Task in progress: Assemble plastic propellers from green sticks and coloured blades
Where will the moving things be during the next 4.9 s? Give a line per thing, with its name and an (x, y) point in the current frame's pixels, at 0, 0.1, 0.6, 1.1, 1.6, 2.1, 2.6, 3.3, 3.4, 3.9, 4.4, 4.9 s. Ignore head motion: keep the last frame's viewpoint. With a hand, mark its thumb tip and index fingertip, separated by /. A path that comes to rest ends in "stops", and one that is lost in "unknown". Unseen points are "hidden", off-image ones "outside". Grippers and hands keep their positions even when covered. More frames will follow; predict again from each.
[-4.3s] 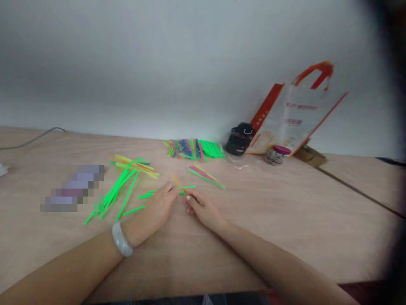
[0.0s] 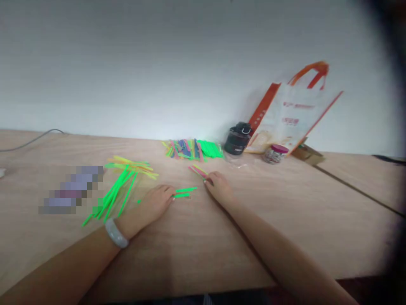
green propeller blade: hidden hidden (197, 177) (188, 184) (185, 188) (186, 189) (186, 190) (187, 186) (185, 180) (130, 159) stops
green plastic stick: (176, 192) (176, 192) (177, 193) (164, 196) (156, 204) (154, 207) (154, 207) (177, 190) (167, 191) (115, 196) (114, 195) hidden
left hand: (174, 197)/(177, 196) (175, 198)/(177, 197) (178, 199)/(179, 199) (178, 195)/(184, 192) (176, 194)/(182, 194) (171, 197)/(182, 196) (173, 196)/(182, 196) (173, 196)/(184, 190) (165, 184)/(175, 176) (125, 166)/(126, 165) (122, 166)/(123, 168) (164, 180)/(167, 177)
right hand: (207, 181)/(206, 181) (208, 181)/(207, 181) (202, 182)/(198, 181) (193, 188)/(187, 191) (188, 193)/(181, 195) (189, 196)/(179, 194) (188, 196)/(180, 196) (190, 190)/(183, 181) (191, 188)/(186, 178) (192, 191)/(186, 185) (193, 189)/(186, 185) (209, 176)/(205, 175)

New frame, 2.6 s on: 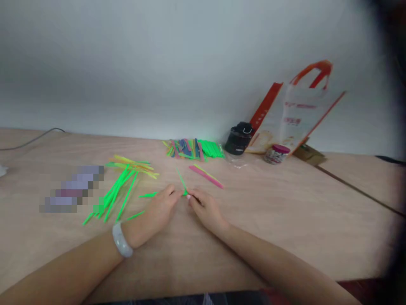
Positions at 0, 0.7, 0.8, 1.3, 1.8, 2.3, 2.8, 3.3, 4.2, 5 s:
green propeller blade: (187, 191) (188, 187) (187, 181) (131, 160) stops
pink propeller blade: (206, 177) (206, 177) (206, 177) (206, 177) (206, 177) (206, 177) (206, 177) (205, 177) (194, 182) (193, 187)
green plastic stick: (155, 208) (178, 191) (168, 192) (116, 197) (115, 196) hidden hidden hidden hidden hidden
left hand: (174, 197)/(183, 197) (174, 197)/(185, 191) (166, 185)/(176, 176) (126, 166)/(127, 166) (123, 166)/(124, 168) (166, 181)/(168, 177) (178, 202)/(181, 200) (180, 202)/(182, 199) (184, 194)/(184, 194) (183, 193)/(189, 190)
right hand: (189, 197)/(181, 197) (191, 191)/(184, 182) (192, 189)/(187, 179) (194, 191)/(187, 185) (194, 190)/(187, 186) (210, 177)/(206, 176) (208, 180)/(207, 179) (208, 180)/(207, 180) (199, 185)/(193, 182) (194, 188)/(189, 189)

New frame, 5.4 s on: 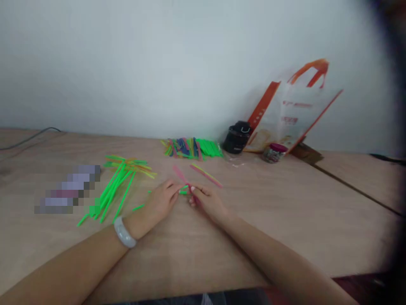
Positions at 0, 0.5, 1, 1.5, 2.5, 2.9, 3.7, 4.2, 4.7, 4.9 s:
pink propeller blade: (188, 185) (186, 187) (186, 188) (183, 174) (121, 159) (123, 161) (123, 161) hidden hidden hidden
pink propeller blade: (206, 176) (206, 176) (206, 176) (206, 176) (206, 176) (206, 176) (201, 175) (189, 180) (186, 184) (186, 186)
green plastic stick: (160, 198) (156, 203) (156, 204) (139, 202) (107, 198) hidden hidden hidden hidden hidden
green plastic stick: hidden hidden hidden hidden (173, 192) (173, 192) (167, 197) (162, 195) (156, 198) (155, 199)
left hand: (178, 191)/(184, 188) (176, 193)/(182, 192) (176, 193)/(183, 191) (169, 186)/(179, 177) (118, 156)/(121, 152) (179, 194)/(182, 188) (181, 196)/(181, 197) (178, 191)/(185, 189) stops
right hand: (190, 188)/(184, 186) (188, 192)/(180, 191) (189, 194)/(179, 191) (190, 186)/(186, 175) (202, 177)/(197, 174) (208, 177)/(206, 176) (207, 178)/(206, 181) (194, 184)/(188, 184) (189, 189)/(182, 188) (188, 191)/(180, 187)

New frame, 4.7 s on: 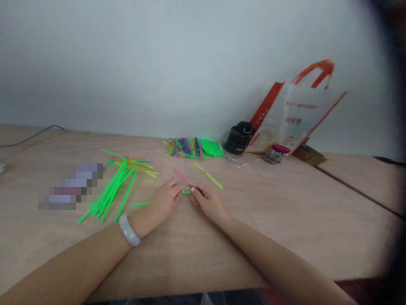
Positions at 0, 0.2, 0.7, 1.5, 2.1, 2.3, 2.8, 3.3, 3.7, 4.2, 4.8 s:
pink propeller blade: (189, 184) (189, 186) (189, 188) (184, 169) (127, 157) stops
yellow propeller blade: (209, 176) (209, 176) (209, 176) (209, 176) (209, 176) (209, 176) (205, 172) (206, 172) (194, 179) (193, 183) (193, 184)
green plastic stick: (162, 197) (161, 199) (160, 199) (130, 196) (112, 194) (111, 194) hidden hidden hidden hidden hidden
green plastic stick: (186, 192) (186, 192) (186, 192) (186, 192) (186, 192) (186, 192) (186, 192) (182, 189) (188, 183) (190, 184) (166, 186)
left hand: (181, 191)/(186, 191) (179, 190)/(186, 191) (178, 190)/(185, 190) (161, 170)/(168, 159) (124, 160)/(127, 157) (121, 155)/(124, 150) (192, 196)/(193, 193) (193, 189)/(192, 189) (185, 189)/(191, 184) (183, 191)/(190, 187) (182, 191)/(190, 188)
right hand: (192, 189)/(185, 187) (192, 191)/(184, 187) (190, 194)/(181, 189) (193, 188)/(188, 178) (193, 188)/(187, 182) (200, 181)/(194, 178) (209, 176)/(208, 175) (209, 176)/(206, 178) (198, 181)/(194, 186) (196, 185)/(188, 184) (196, 187)/(187, 185)

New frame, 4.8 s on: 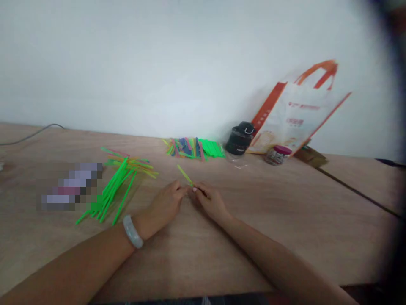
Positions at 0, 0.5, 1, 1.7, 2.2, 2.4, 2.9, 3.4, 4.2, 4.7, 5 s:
yellow propeller blade: (193, 186) (181, 162) (128, 155) stops
green plastic stick: (163, 190) (132, 192) (110, 198) hidden hidden hidden hidden hidden hidden hidden hidden
left hand: (181, 193)/(190, 189) (167, 175)/(175, 165) (123, 162)/(126, 156) (170, 199)/(173, 196) (174, 213)/(179, 208) (173, 214)/(179, 210) (174, 214)/(178, 210) stops
right hand: (195, 189)/(187, 186) (194, 184)/(189, 177) (192, 187)/(187, 184) (181, 210)/(177, 210) (179, 216)/(175, 214) stops

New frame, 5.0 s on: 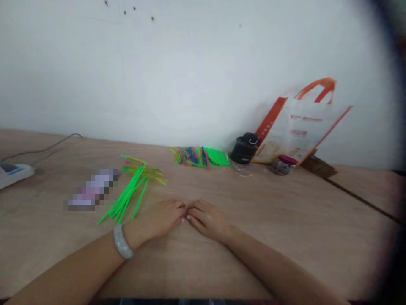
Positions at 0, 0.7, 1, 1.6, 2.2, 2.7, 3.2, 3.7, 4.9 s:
pink propeller blade: hidden hidden hidden (144, 166) (144, 166) (144, 166) (144, 166) (144, 166) (164, 169)
yellow propeller blade: (143, 164) (143, 164) (145, 164) (197, 200) (199, 202) (199, 200) (209, 186) (210, 188) (212, 193)
green plastic stick: hidden hidden (132, 192) (170, 207) (169, 211) (192, 203) (169, 208) (170, 206) (170, 205)
left hand: (184, 218)/(187, 215) (173, 188)/(177, 186) (142, 170)/(141, 170) (187, 205)/(188, 205) (188, 206)/(191, 206) (187, 205)/(189, 206) (182, 205)/(188, 203) (180, 202)/(187, 203) (156, 177)/(155, 174)
right hand: (189, 217)/(187, 218) (191, 214)/(188, 214) (191, 211)/(188, 212) (201, 196)/(195, 203) (194, 202)/(195, 206) (197, 198)/(196, 203) (212, 187)/(209, 187) (211, 188)/(208, 190) (206, 192)/(201, 190)

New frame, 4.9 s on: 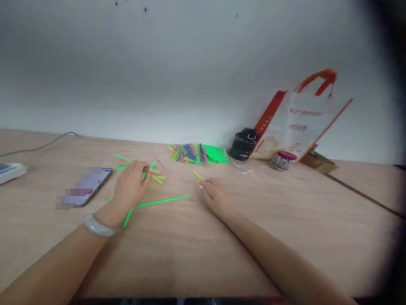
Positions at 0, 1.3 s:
pink propeller blade: (158, 163) (189, 196)
green plastic stick: (141, 178) (163, 203)
left hand: (149, 170)/(149, 168) (183, 203)/(186, 205)
right hand: (203, 187)/(198, 185) (189, 198)/(190, 206)

